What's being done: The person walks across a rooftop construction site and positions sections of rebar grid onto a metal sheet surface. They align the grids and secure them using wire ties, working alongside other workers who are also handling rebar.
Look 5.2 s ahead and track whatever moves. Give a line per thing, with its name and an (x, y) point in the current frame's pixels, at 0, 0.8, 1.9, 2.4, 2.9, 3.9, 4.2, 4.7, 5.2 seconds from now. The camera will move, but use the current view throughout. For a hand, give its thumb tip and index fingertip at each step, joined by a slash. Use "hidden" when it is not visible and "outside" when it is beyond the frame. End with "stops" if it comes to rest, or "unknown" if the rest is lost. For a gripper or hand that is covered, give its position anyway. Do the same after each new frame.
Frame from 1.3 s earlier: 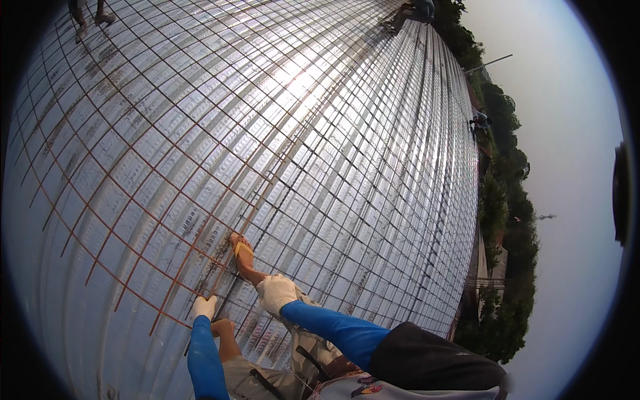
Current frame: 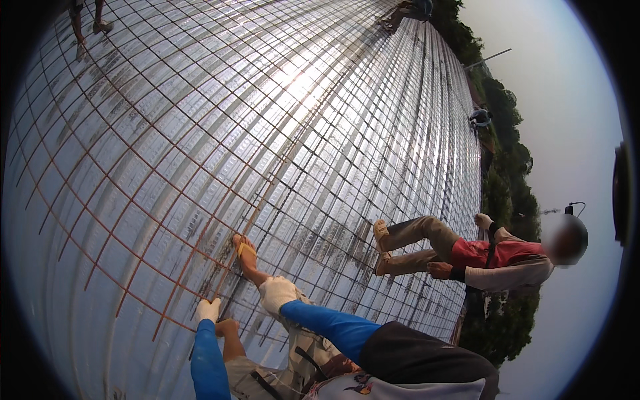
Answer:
rusty rebar grid panel: (190, 118) (193, 120) (181, 130) (181, 132) (178, 134) (181, 134) (179, 141) (167, 149) (173, 137)
left hand: (218, 301)/(211, 306) (229, 307)/(225, 313) (228, 307)/(224, 312) (227, 307)/(224, 313) (226, 311)/(223, 318) (237, 314)/(233, 319) (236, 313)/(233, 319) (234, 311)/(232, 318) (228, 312)/(225, 318)
right hand: (268, 298)/(270, 291) (264, 298)/(267, 292) (259, 300)/(265, 294) (260, 302)/(267, 291) (259, 298)/(265, 287) (254, 296)/(257, 292) (255, 297)/(260, 291) stops

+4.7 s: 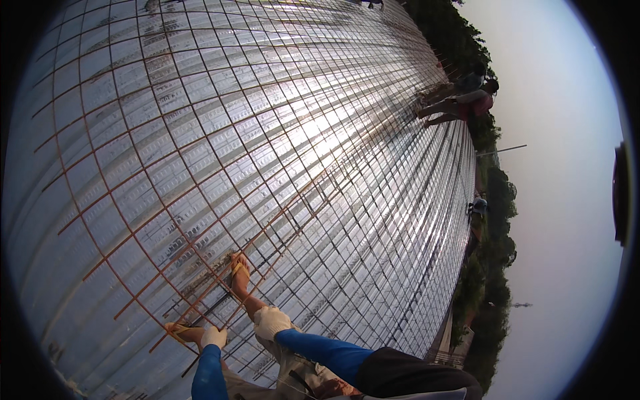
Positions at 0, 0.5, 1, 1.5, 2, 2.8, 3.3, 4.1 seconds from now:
rusty rebar grid panel: (202, 152) (214, 145) (218, 145) (219, 145) (222, 146) (226, 140) (225, 142) (230, 139)

